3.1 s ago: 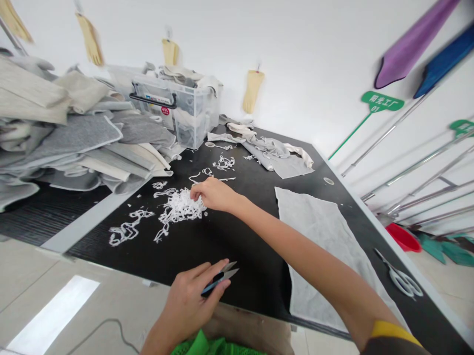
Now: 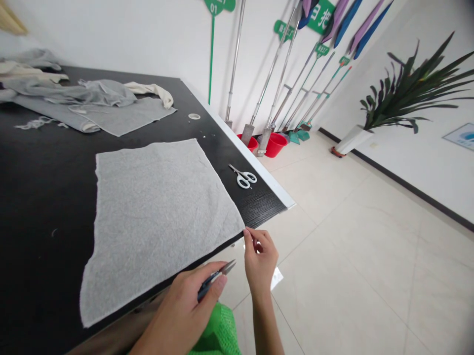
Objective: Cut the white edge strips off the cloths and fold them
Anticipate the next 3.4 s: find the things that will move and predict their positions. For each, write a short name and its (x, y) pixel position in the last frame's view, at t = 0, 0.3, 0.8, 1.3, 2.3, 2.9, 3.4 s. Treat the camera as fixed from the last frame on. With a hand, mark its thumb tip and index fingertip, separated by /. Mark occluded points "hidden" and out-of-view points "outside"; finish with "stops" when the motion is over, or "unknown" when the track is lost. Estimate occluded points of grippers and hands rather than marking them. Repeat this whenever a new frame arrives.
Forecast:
blue-handled thread snips: (218, 276) (222, 271) (239, 245) (242, 239) stops
left hand: (223, 275)/(227, 262) (229, 270)/(232, 260) (234, 247)/(230, 274) (239, 240)/(235, 266) (244, 236)/(236, 261) stops
right hand: (247, 231)/(244, 230) (252, 233)/(249, 232) (254, 234)/(249, 236) (252, 236)/(248, 242) (253, 235)/(247, 245) (254, 235)/(250, 241) (255, 234)/(251, 240)

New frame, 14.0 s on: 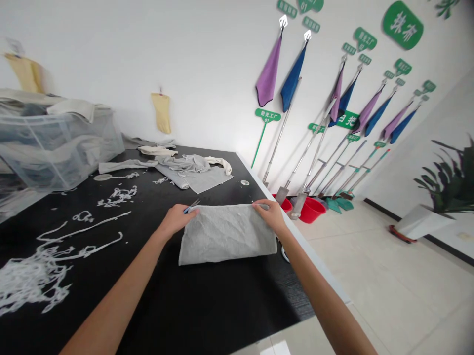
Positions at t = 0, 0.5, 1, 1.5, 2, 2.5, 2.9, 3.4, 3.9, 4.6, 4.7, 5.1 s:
blue-handled thread snips: (191, 206) (190, 209) (188, 211) (187, 213) (186, 216) (228, 209) (257, 232) (229, 215) (197, 227) (191, 234) (186, 233) (84, 240)
grey cloth with white edging: (227, 234) (223, 231) (226, 231) (225, 236) (223, 238) (229, 245) (229, 243) (228, 249) stops
left hand: (199, 210)/(191, 219) (197, 212)/(189, 214) (196, 220)/(188, 220) (197, 218)/(192, 224) (194, 230)/(192, 219) (221, 212)/(227, 202) (258, 235)/(257, 231) (236, 221)/(238, 219) (201, 242)/(202, 235) (199, 245)/(196, 250) (195, 242)/(192, 247) (92, 241)/(93, 246)
right hand: (255, 204)/(254, 205) (244, 208)/(247, 204) (247, 221)/(253, 218) (250, 221)/(251, 219) (249, 222)/(251, 220) (243, 224)/(243, 224) (247, 227)/(245, 231) (238, 239)/(238, 227) stops

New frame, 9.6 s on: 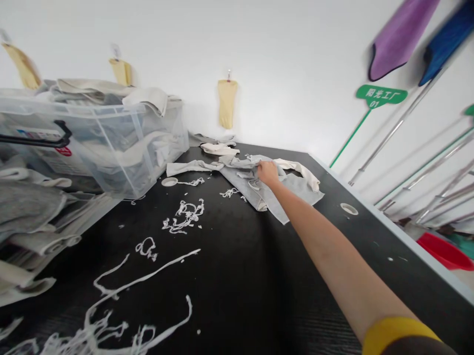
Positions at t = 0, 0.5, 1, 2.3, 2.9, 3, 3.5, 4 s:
grey cloth with centre seam: (263, 170) (305, 132) hidden hidden hidden hidden hidden hidden
right hand: (259, 167)/(256, 167) (346, 70)/(333, 79) unknown

